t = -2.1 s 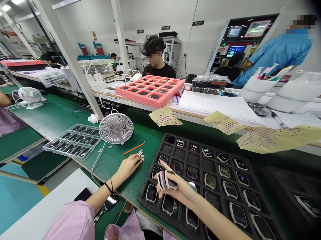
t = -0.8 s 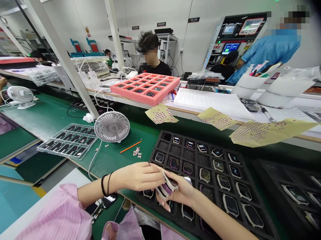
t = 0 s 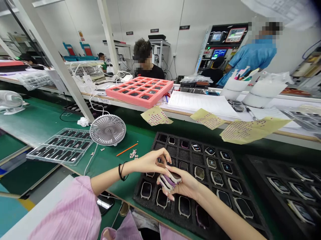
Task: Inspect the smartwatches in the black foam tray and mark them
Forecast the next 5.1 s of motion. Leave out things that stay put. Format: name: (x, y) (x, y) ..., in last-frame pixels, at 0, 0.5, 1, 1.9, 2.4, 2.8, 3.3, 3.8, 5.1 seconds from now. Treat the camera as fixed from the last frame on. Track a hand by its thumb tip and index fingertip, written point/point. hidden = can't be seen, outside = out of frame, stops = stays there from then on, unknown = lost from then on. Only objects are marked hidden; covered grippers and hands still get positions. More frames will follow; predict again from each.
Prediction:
stack of silver and purple smartwatches: (170, 180) (184, 170) (195, 162) (205, 159) (202, 158) (197, 165) (193, 165) (205, 156) (204, 158)
left hand: (170, 176)/(167, 163) (190, 165)/(201, 159) (200, 171)/(202, 158) (190, 149)/(188, 145) (188, 149)/(193, 144) (187, 149)/(192, 146) (186, 149)/(192, 147) (186, 150)/(192, 148) (174, 149)/(180, 147)
right hand: (165, 165)/(159, 177) (190, 159)/(198, 144) (197, 160)/(192, 158) (202, 155)/(199, 152) (198, 158)/(199, 149) (202, 166)/(196, 155) (195, 166)/(190, 155) (202, 154)/(203, 150) (203, 154)/(202, 152)

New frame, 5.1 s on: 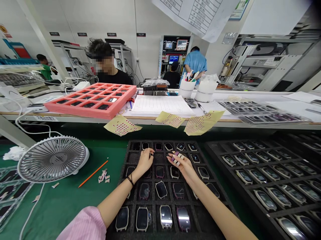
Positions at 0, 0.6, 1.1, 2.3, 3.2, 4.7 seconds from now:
stack of silver and purple smartwatches: (177, 159) (208, 147) stops
left hand: (150, 156)/(154, 153) (175, 147)/(184, 147) (174, 149)/(184, 151) (188, 154)/(197, 153) (176, 142)/(182, 141) (186, 143)/(192, 143)
right hand: (174, 155)/(173, 153) (206, 143)/(207, 144) (208, 142)/(208, 142) stops

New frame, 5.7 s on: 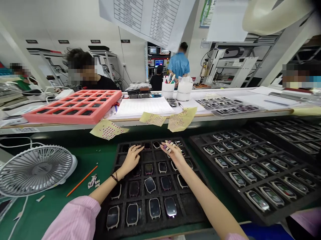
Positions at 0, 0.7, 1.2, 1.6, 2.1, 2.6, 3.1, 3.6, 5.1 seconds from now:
stack of silver and purple smartwatches: (167, 147) (151, 157) (145, 155) hidden hidden hidden hidden hidden hidden
second stack of silver and purple smartwatches: hidden hidden hidden hidden hidden (121, 172) (133, 166) (145, 163) (148, 163)
silver smartwatch with lit screen: hidden (180, 153) (180, 153) (180, 153) (180, 153) (180, 151) (184, 148) (181, 153) (181, 153)
left hand: (137, 155)/(144, 147) (151, 163)/(152, 151) (149, 160)/(149, 150) (129, 160)/(133, 152) (123, 170)/(126, 167) (116, 176)/(125, 170) (135, 171)/(140, 162) (143, 161)/(148, 156) (148, 162)/(152, 162)
right hand: (166, 143)/(166, 142) (149, 154)/(147, 154) (154, 145)/(154, 151) (153, 153)/(150, 148) (181, 147)/(180, 147) (182, 147)/(180, 148) (185, 144)/(182, 144) (156, 161)/(150, 154) (155, 167)/(148, 160)

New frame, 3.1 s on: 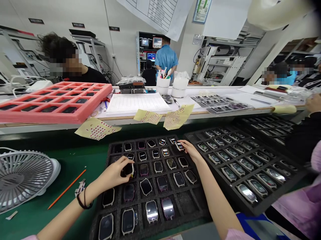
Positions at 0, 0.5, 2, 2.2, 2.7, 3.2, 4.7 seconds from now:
second stack of silver and purple smartwatches: (127, 169) (141, 166) (144, 166) (144, 165) (131, 173) (142, 168) (147, 159)
left hand: (129, 174)/(135, 165) (138, 164)/(143, 158) (144, 165)/(148, 164) (142, 164)/(145, 159) (131, 179)/(138, 169) (140, 172)/(147, 168) (145, 153)/(149, 153)
right hand: (180, 142)/(177, 142) (152, 163)/(146, 156) (152, 170)/(145, 163) (149, 171)/(143, 161) (155, 162)/(149, 154) (160, 158)/(153, 153) (148, 166)/(148, 153)

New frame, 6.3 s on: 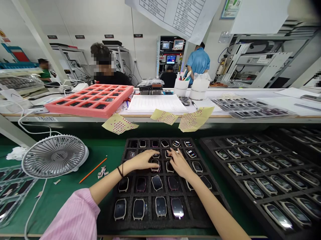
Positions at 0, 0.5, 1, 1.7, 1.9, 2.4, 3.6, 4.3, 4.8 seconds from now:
second stack of silver and purple smartwatches: hidden hidden hidden (158, 164) (167, 161) hidden (118, 186) (125, 176) (130, 172)
left hand: (157, 165)/(161, 155) (140, 161)/(146, 157) (146, 164)/(150, 154) (159, 172)/(164, 165) (168, 168)/(173, 162) (171, 170)/(174, 169) (121, 192)/(123, 173) (120, 188)/(118, 164) (105, 182)/(107, 184)
right hand: (172, 158)/(166, 154) (160, 157)/(153, 153) (172, 153)/(168, 154) (178, 153)/(174, 152) (179, 151)/(175, 151) (177, 153)/(173, 151) (130, 168)/(128, 163) (123, 169)/(121, 171) (131, 164)/(125, 168)

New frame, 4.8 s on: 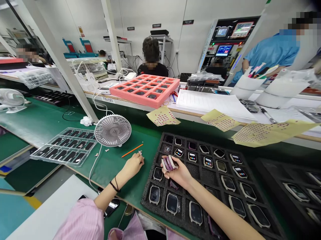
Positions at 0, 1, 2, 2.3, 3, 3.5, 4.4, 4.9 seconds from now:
second stack of silver and purple smartwatches: (169, 163) (168, 170) (164, 172) (164, 172) (166, 171) (169, 175) (164, 180) (165, 174)
left hand: (142, 163)/(144, 165) (162, 176)/(162, 178) (138, 157)/(137, 157) (139, 157)/(139, 158) (149, 158)/(149, 159) (161, 177)/(162, 179) (161, 184)/(156, 177) (139, 152)/(143, 151)
right hand: (171, 157)/(163, 158) (168, 162)/(161, 166) (164, 164)/(156, 165) (164, 165)/(156, 165) (166, 162)/(156, 165) (167, 163)/(157, 172) (160, 172)/(157, 181) (164, 164)/(157, 170)

